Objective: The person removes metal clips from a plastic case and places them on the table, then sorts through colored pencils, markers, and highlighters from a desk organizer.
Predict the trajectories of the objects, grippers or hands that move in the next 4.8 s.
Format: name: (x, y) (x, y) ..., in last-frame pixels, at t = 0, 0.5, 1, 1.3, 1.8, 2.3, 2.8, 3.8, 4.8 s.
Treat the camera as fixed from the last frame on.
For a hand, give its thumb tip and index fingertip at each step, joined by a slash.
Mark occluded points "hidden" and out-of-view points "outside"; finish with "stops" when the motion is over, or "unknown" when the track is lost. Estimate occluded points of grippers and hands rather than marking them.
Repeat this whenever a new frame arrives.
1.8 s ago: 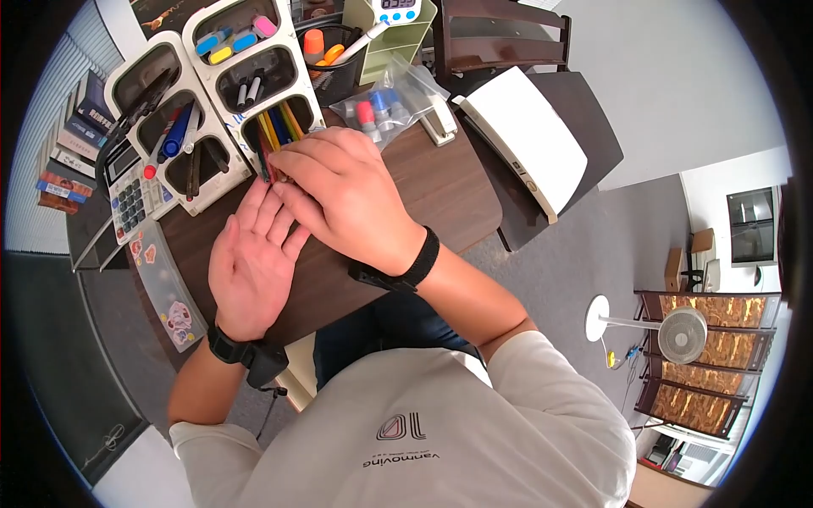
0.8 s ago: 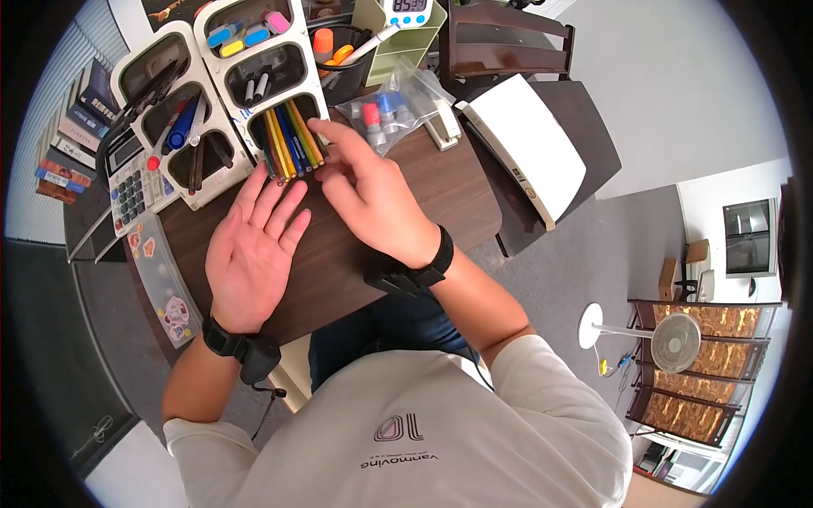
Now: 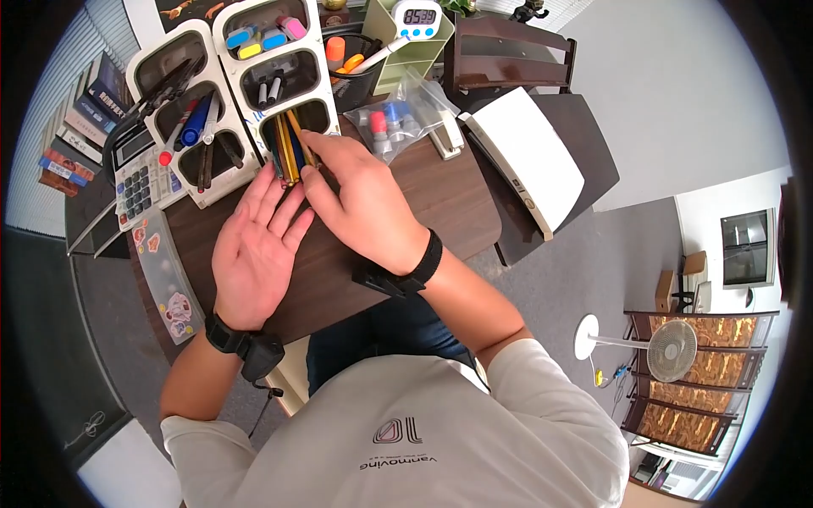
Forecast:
orange colored pencil: hidden hidden hidden hidden hidden (372, 222) (317, 221) (282, 152) (283, 151)
pink colored pencil: hidden hidden hidden hidden hidden (389, 200) (297, 195) (285, 222) (268, 218)
olive green colored pencil: hidden hidden hidden hidden hidden hidden hidden (276, 226) (257, 211)
pale yellow colored pencil: hidden hidden hidden hidden hidden hidden (296, 231) (272, 236) (264, 232)
golden yellow colored pencil: hidden hidden hidden hidden hidden (362, 199) (289, 233) (266, 240) (258, 236)
right hand: (310, 173)/(313, 131) (290, 184)/(277, 151) (339, 283)/(335, 259) (335, 288)/(333, 259) (353, 267)/(356, 227) (390, 224)/(376, 196) (354, 268)/(362, 213) (297, 186)/(292, 162) (389, 225)/(391, 208)

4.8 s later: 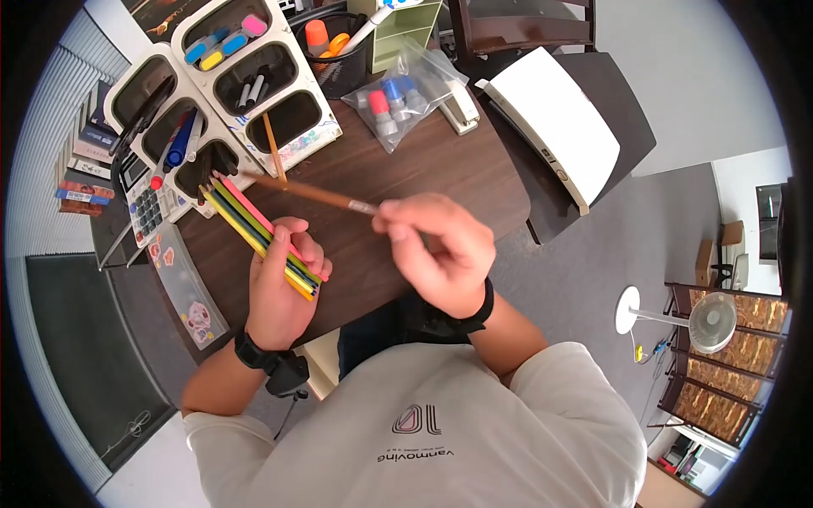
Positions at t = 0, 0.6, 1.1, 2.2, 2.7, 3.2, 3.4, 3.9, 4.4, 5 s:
reddish-brown colored pencil: (311, 193) (283, 146) stops
pink colored pencil: (266, 225) (289, 235) (280, 232) (290, 144) stops
olive green colored pencil: (253, 220) (265, 220) (259, 229) (277, 220) (284, 230) (280, 220) (342, 160) (299, 138) (292, 141) (292, 141)
pale yellow colored pencil: (262, 240) (271, 238) (261, 237) (265, 229) (267, 233) (269, 247) (270, 231) (273, 233) (258, 222) (340, 307)
blue colored pencil: hidden hidden hidden hidden hidden hidden hidden (254, 213) (261, 218) (268, 223)
left hand: (276, 226)/(300, 222) (274, 225)/(298, 214) (267, 230)/(292, 225) (279, 223)/(297, 216) (271, 229)/(295, 218) (272, 232)/(294, 213) (278, 224)/(303, 209) (248, 223)/(298, 211) (239, 229)/(283, 222) (259, 229)/(277, 212)
right hand: (386, 224)/(383, 207) (317, 194)/(291, 153) (325, 276)/(333, 260) (316, 182)/(300, 153) (330, 192)/(316, 153) (350, 253)/(349, 239) (393, 211)/(393, 185) (321, 177)/(306, 147) (332, 189)/(314, 162) (321, 270)/(332, 245)

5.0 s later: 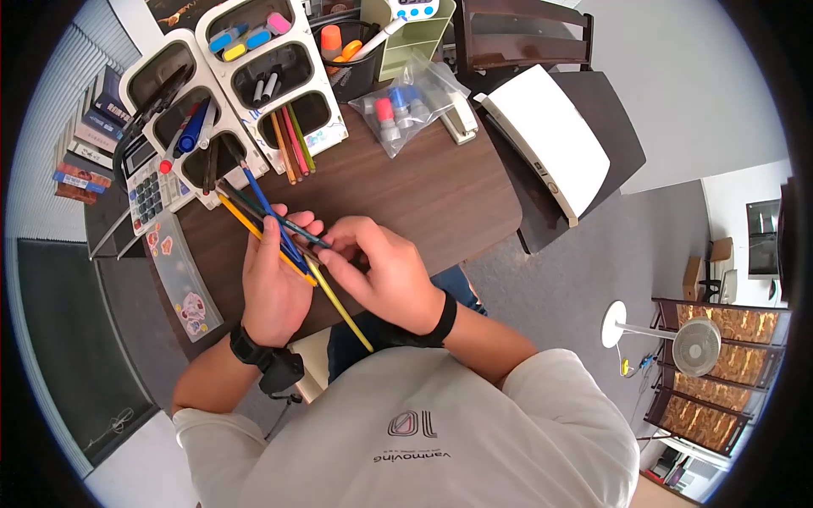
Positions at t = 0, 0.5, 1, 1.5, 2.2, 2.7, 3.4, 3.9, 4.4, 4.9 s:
pale yellow colored pencil: (338, 302) (372, 307) (382, 259) (377, 166) (304, 136) stops
blue colored pencil: (273, 216) (264, 212) (280, 227) (268, 218) (294, 226) (300, 233) (312, 143) (309, 134) stops
dark green colored pencil: (282, 220) (274, 227) (266, 235) (251, 212) (286, 226) (286, 225) (294, 224) (296, 222) (340, 244) (323, 144)
golden yellow colored pencil: (266, 237) (256, 240) (271, 246) (259, 242) (266, 239) (274, 240) (272, 240) (273, 241) (283, 239) (287, 227)
dark brown colored pencil: hidden (245, 207) (261, 227) (249, 216) (280, 231) (287, 235) (288, 231) (288, 229) (290, 225) (291, 221)
navy blue colored pencil: hidden hidden hidden hidden hidden hidden (285, 241) (287, 240) (291, 237) (285, 223)
left hand: (264, 221)/(282, 207) (252, 221)/(272, 206) (277, 233)/(296, 235) (257, 218)/(282, 219) (282, 219)/(295, 203) (283, 222)/(297, 209) (286, 220)/(302, 204) (283, 225)/(304, 202) (288, 228)/(308, 204) (276, 219)/(302, 202)
right hand: (323, 264)/(336, 239) (357, 252)/(362, 246) (388, 279)/(375, 263) (370, 180)/(374, 155) (331, 144)/(313, 129) (355, 277)/(321, 262) (334, 163)/(319, 138) (350, 180)/(328, 152) (388, 284)/(382, 264) (343, 167)/(332, 143)

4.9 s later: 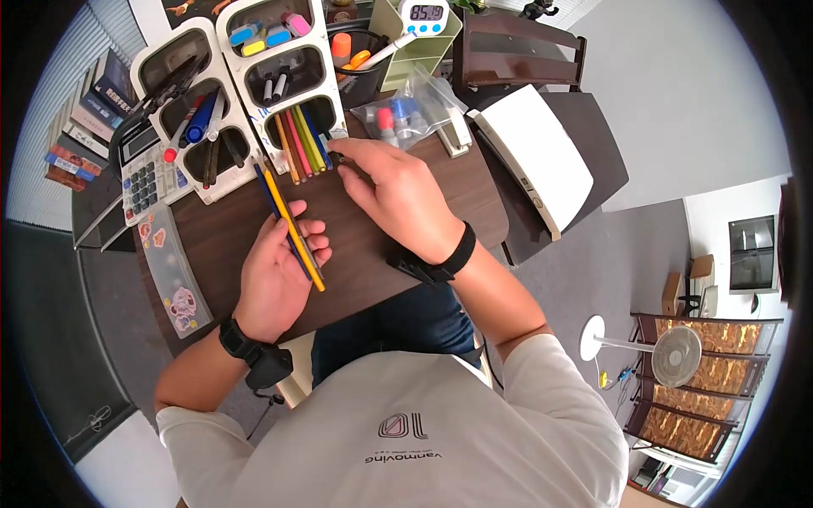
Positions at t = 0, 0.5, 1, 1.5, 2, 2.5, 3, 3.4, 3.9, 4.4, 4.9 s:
golden yellow colored pencil: (291, 225) (296, 224) (364, 164) (328, 134) stops
dark brown colored pencil: (288, 221) (288, 223) (291, 229) (291, 218) (294, 226) (314, 153) (271, 144) (279, 149) (279, 149) (279, 149) hidden
navy blue colored pencil: (285, 222) (282, 233) (285, 225) (287, 218) (288, 221) (281, 220) (281, 224) (279, 224) (355, 139) (330, 132) hidden
left hand: (276, 217)/(301, 203) (281, 221)/(296, 210) (280, 220)/(304, 201) (286, 222)/(305, 205) (290, 225)/(306, 214) (273, 222)/(304, 221) (272, 215)/(298, 223) (268, 212)/(291, 221) (273, 216)/(291, 184) (268, 212)/(280, 168) (190, 200)/(211, 185)
right hand: (348, 171)/(340, 147) (344, 270)/(333, 230) (430, 224)/(426, 211) (326, 168)/(338, 142) (335, 300)/(327, 264) (341, 200)/(341, 172) (291, 181)/(288, 162) (321, 274)/(308, 235) (369, 194)/(374, 166) (334, 180)/(349, 126) (229, 201)/(225, 182)

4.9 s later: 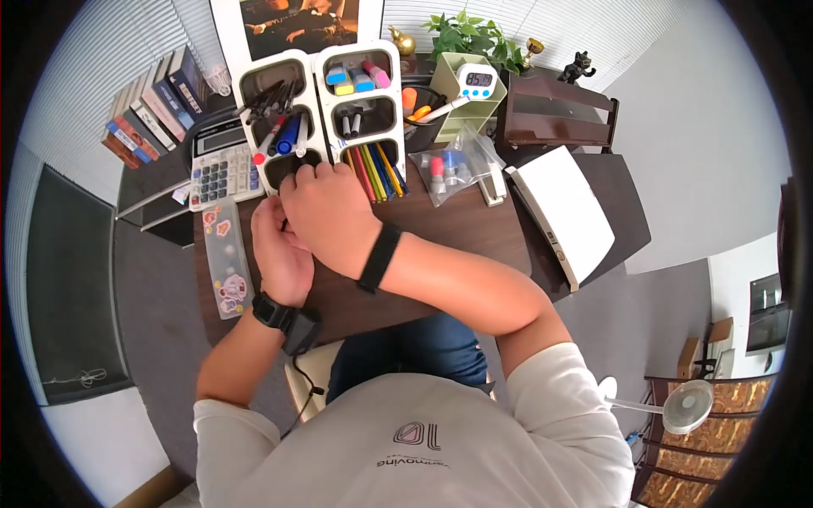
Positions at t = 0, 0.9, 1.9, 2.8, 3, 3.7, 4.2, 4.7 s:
brown pen with dark clip: hidden (338, 259) (346, 256) (280, 202) (276, 185) stops
brown kraft pen: hidden (334, 253) (348, 251) (273, 271) (272, 269) (290, 256) (285, 191) (279, 181)
brown pen with green clip: hidden (321, 264) (336, 250) (270, 271) (269, 271) (282, 265) (275, 270) (273, 271)
left hand: (264, 201)/(284, 193) (327, 263)/(333, 239) (344, 263)/(339, 235) (276, 274)/(274, 249) (274, 272)/(274, 249) (281, 271)/(288, 250) (268, 274)/(278, 259) (266, 273)/(277, 262)
right hand: (300, 210)/(301, 193) (365, 281)/(361, 260) (355, 271)/(354, 260) (279, 191)/(283, 180) (280, 195)/(283, 177) (319, 280)/(312, 258) (286, 203)/(287, 182) (288, 223)/(289, 191)

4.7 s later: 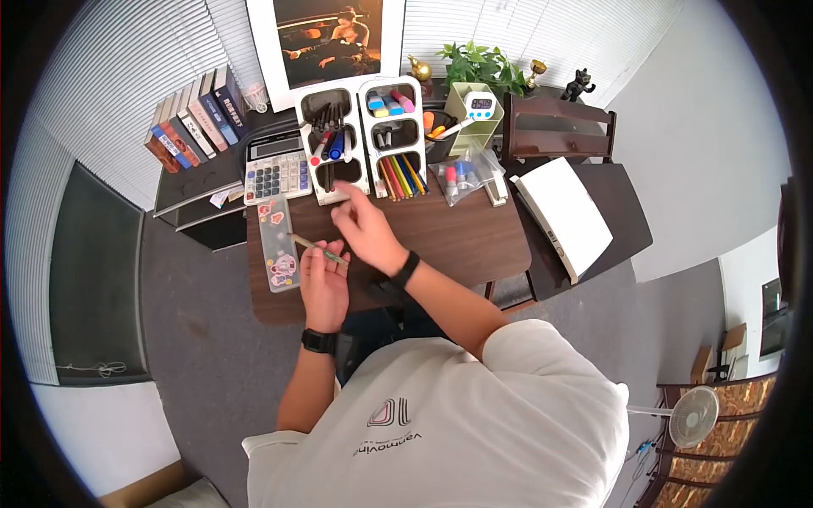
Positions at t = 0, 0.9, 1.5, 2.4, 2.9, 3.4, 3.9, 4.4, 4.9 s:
brown pen with green clip: (320, 250) (334, 184) hidden hidden hidden hidden hidden hidden hidden
red-capped white marker: (320, 149) (320, 149) (320, 149) (320, 149) (325, 163) (364, 256) (373, 266) (394, 248) (383, 267)
bunch of markers (blue, black, green-capped): (339, 145) (339, 145) (335, 142) (364, 216) (415, 239) (392, 243) (385, 254) (405, 253) (411, 258)
left hand: (315, 251)/(324, 244) (314, 251)/(331, 240) (316, 251)/(333, 240) (315, 181)/(328, 185) (321, 176)/(312, 171) (403, 268)/(390, 238) (390, 251)/(387, 234) (403, 260)/(384, 221) (403, 265)/(388, 230)
right hand: (337, 211)/(337, 187) (336, 208)/(335, 179) (342, 176)/(330, 147) (396, 244)/(391, 225) (445, 237)/(438, 225) (416, 247)/(408, 234) (403, 262)/(402, 233) (394, 273)/(398, 236) (406, 275)/(410, 261)

